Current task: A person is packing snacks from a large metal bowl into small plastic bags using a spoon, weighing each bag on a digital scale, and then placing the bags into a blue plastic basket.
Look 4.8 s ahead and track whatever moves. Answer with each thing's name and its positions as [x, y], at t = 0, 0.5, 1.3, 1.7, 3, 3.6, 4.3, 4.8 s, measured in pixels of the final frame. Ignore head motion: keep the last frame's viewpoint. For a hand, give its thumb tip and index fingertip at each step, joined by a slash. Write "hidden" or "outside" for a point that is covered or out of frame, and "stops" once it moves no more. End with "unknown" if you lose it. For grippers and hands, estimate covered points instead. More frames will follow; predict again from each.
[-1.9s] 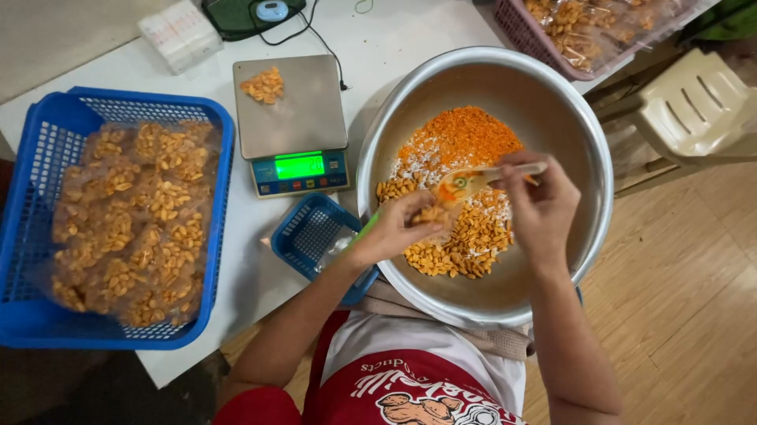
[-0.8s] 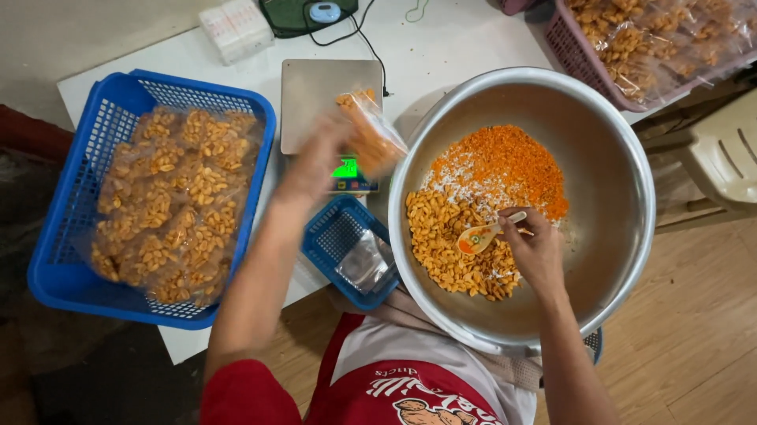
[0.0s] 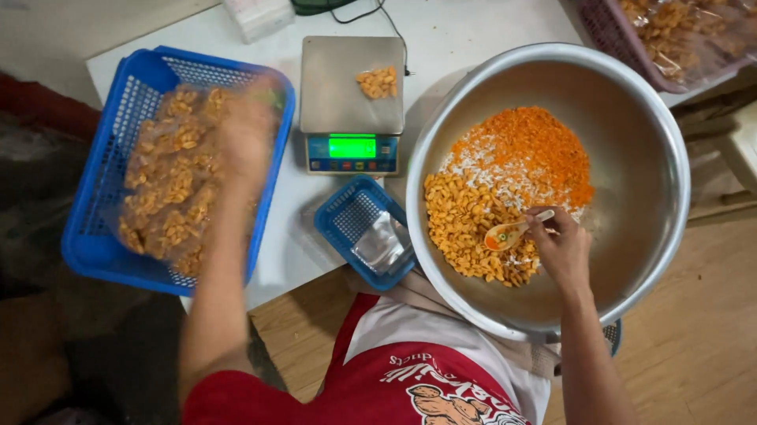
large metal bowl: [548, 191] [548, 191] [548, 191] [548, 191] [548, 191] [543, 190] [697, 126] [629, 192]
cream plastic spoon: [511, 233] [526, 195] [471, 197] [516, 194] [518, 242] [616, 253] outside [712, 308]
small clear snack bag: [377, 84] [377, 84] [377, 84] [377, 84] [245, 70] hidden hidden hidden
small clear snack bag: hidden hidden [397, 225] [474, 218] [320, 72] stops
left hand: [290, 136]/[306, 127] [381, 240]/[362, 218] [415, 214]/[411, 211] [484, 229]/[484, 206] [250, 57]/[245, 60] [446, 148]/[428, 139] [403, 127]/[418, 115] [424, 228]/[423, 195]
right hand: [532, 218]/[532, 214] [531, 191]/[536, 191] [494, 175]/[492, 173] [534, 194]/[526, 198] [530, 222]/[538, 230] [657, 264]/[651, 252] outside outside

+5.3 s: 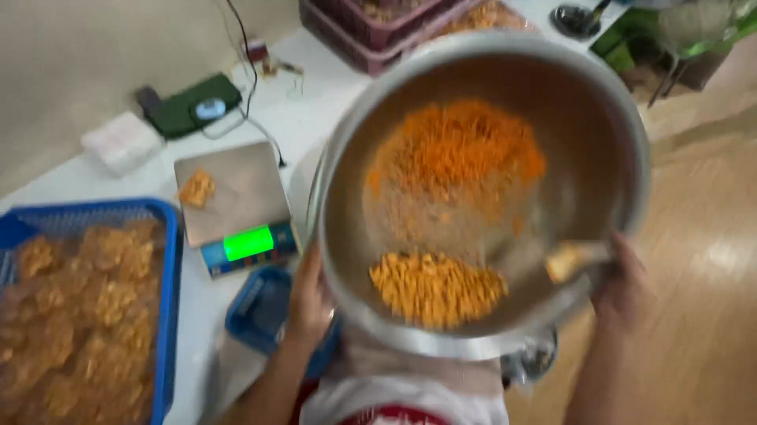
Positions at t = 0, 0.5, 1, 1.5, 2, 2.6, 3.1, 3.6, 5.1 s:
large metal bowl: [483, 194] [480, 197] [430, 214] [443, 209] [436, 226] [453, 206] [440, 242] [434, 240] [424, 229]
cream plastic spoon: [575, 259] [567, 267] [505, 261] [520, 243] [519, 274] [545, 265] [544, 249] [538, 244] [503, 258]
left hand: [317, 259]/[322, 238] [318, 258]/[325, 246] [330, 205]/[319, 191] [318, 220]/[321, 216] [337, 265]/[329, 255] [320, 219]/[324, 210] [305, 255]/[314, 244] [311, 268]/[323, 258] [304, 275]/[297, 267]
right hand: [619, 244]/[617, 233] [613, 244]/[606, 242] [542, 247]/[536, 241] [567, 234]/[561, 232] [550, 246]/[541, 245] [576, 242]/[572, 232] [566, 215]/[559, 215] [556, 208]/[547, 211] [523, 248]/[527, 246]

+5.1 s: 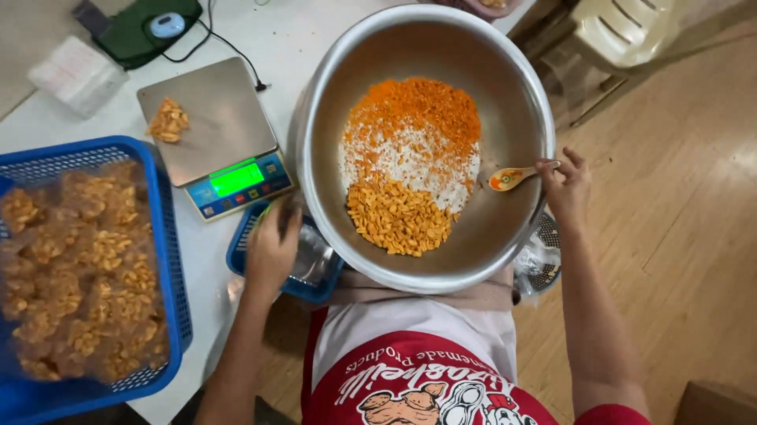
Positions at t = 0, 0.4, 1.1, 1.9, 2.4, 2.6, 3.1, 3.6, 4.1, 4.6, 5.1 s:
cream plastic spoon: [516, 177] [458, 202] [428, 213] [440, 184] [461, 163] [441, 202] [445, 182] [445, 192] [410, 209] [441, 185] [454, 177]
small clear snack bag: [169, 120] [169, 120] [169, 120] [169, 120] [169, 120] [169, 120] [169, 120] [169, 120] [171, 119] [355, 212] [398, 219]
small clear snack bag: hidden hidden [310, 242] [384, 225] [408, 215] [402, 220] [396, 225] [254, 109] [222, 104] stops
left hand: [301, 210]/[294, 202] [296, 246]/[289, 250] [306, 226]/[301, 210] [390, 224]/[385, 211] [414, 237]/[413, 204] [413, 242]/[406, 202] [398, 247]/[400, 210] [266, 107]/[262, 102] [168, 136]/[163, 129] [379, 239]/[365, 195] [405, 244]/[404, 202]
right hand: [539, 164]/[543, 161] [462, 187]/[469, 194] [444, 195]/[444, 198] [468, 157]/[465, 160] [487, 169]/[479, 167] [435, 206]/[436, 203] [471, 173]/[470, 173] [463, 187]/[460, 184] [414, 201]/[412, 197] [467, 171]/[466, 169] [489, 157]/[486, 157]

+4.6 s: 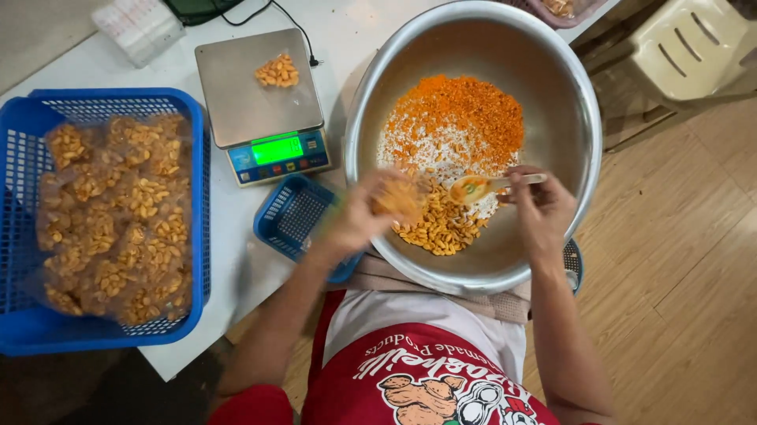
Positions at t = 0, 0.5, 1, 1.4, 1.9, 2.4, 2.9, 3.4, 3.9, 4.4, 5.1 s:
cream plastic spoon: [485, 187] [502, 180] [483, 203] [517, 217] [437, 206] [480, 184] [468, 193] [469, 200] [509, 168] [457, 201] [482, 191]
small clear snack bag: [399, 199] [436, 214] [114, 270] [113, 287] [113, 287] [113, 287] [113, 287] [113, 287] [113, 287] hidden hidden
small clear snack bag: hidden hidden hidden hidden [314, 216] [406, 217] [439, 215] [447, 209] [417, 185] [225, 70] [234, 69]
left hand: [417, 230]/[411, 184] [439, 240]/[444, 198] [133, 271]/[115, 272] [308, 225]/[284, 211] [307, 209]/[308, 222] [408, 231]/[400, 221] [445, 233]/[445, 203] [454, 231]/[456, 206] [417, 176]/[417, 165] [263, 90]/[265, 66] [289, 212]/[277, 197]
right hand: [515, 176]/[514, 175] [544, 165]/[539, 166] [492, 197]/[497, 195] [520, 185]/[525, 190] [436, 197]/[436, 199] [513, 162]/[508, 160] [476, 189]/[471, 185] [472, 201]/[466, 195] [531, 161]/[524, 157] [466, 188]/[462, 184] [487, 168]/[494, 168]

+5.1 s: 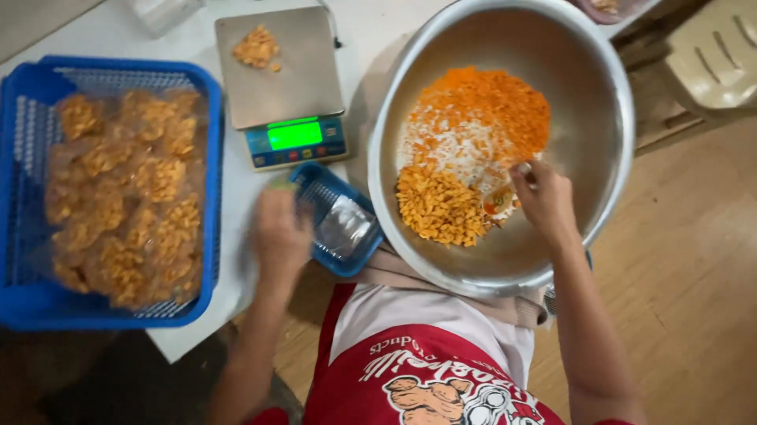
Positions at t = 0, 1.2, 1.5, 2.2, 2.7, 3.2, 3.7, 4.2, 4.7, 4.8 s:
cream plastic spoon: [505, 196] [510, 174] [488, 197] [488, 193] [477, 202] [489, 216] [479, 223] [491, 220] [464, 202] [456, 194]
small clear snack bag: [255, 48] [255, 48] [255, 48] [255, 48] [261, 86] [444, 222] [437, 272] hidden hidden hidden
small clear snack bag: hidden [430, 210] [449, 204] [324, 59] [314, 56] stops
left hand: [305, 205]/[294, 190] [432, 220]/[426, 208] [450, 228]/[455, 199] [330, 55]/[328, 52] [238, 61]/[238, 63] [443, 215]/[448, 199] [431, 247]/[454, 245] [255, 209]/[222, 190] [319, 207]/[322, 216] [312, 209]/[331, 207]
right hand: [514, 173]/[520, 173] [554, 152]/[551, 147] [495, 202]/[488, 194] [495, 185]/[491, 179] [484, 193]/[480, 186] [491, 207]/[489, 201] [485, 214]/[484, 208] [500, 208]/[499, 201] [460, 201]/[466, 205] [447, 196]/[452, 200]

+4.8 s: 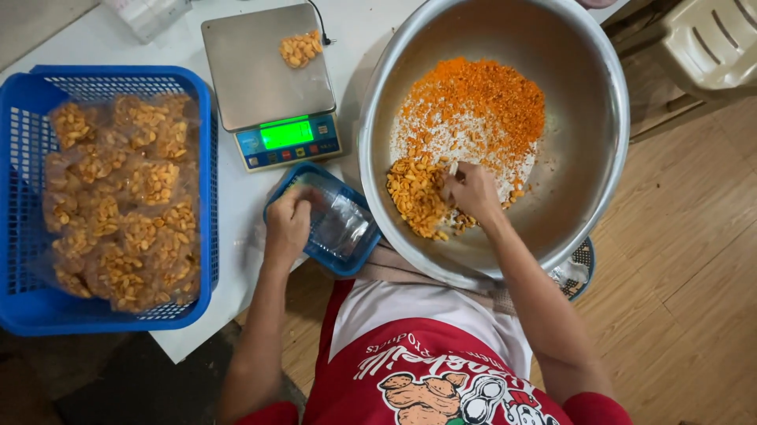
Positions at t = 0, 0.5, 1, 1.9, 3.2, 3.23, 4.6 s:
cream plastic spoon: [452, 183] [488, 165] [489, 168] [473, 174] [513, 154] [517, 153] [482, 191]
small clear snack bag: [300, 50] [300, 50] [300, 50] [300, 50] [443, 205] [433, 200] [101, 180]
small clear snack bag: [322, 205] [406, 204] [448, 194] [254, 53] [222, 55] stops
left hand: [306, 203]/[325, 200] [417, 210]/[414, 201] [450, 220]/[443, 177] [258, 52]/[263, 52] [452, 201]/[458, 194] [439, 198]/[445, 192] [129, 174]/[100, 182]
right hand: [443, 185]/[449, 189] [515, 141]/[513, 140] [504, 169]/[500, 166] [485, 161]/[483, 156] [564, 139]/[566, 146] [564, 140]/[566, 143] [504, 175]/[506, 174]

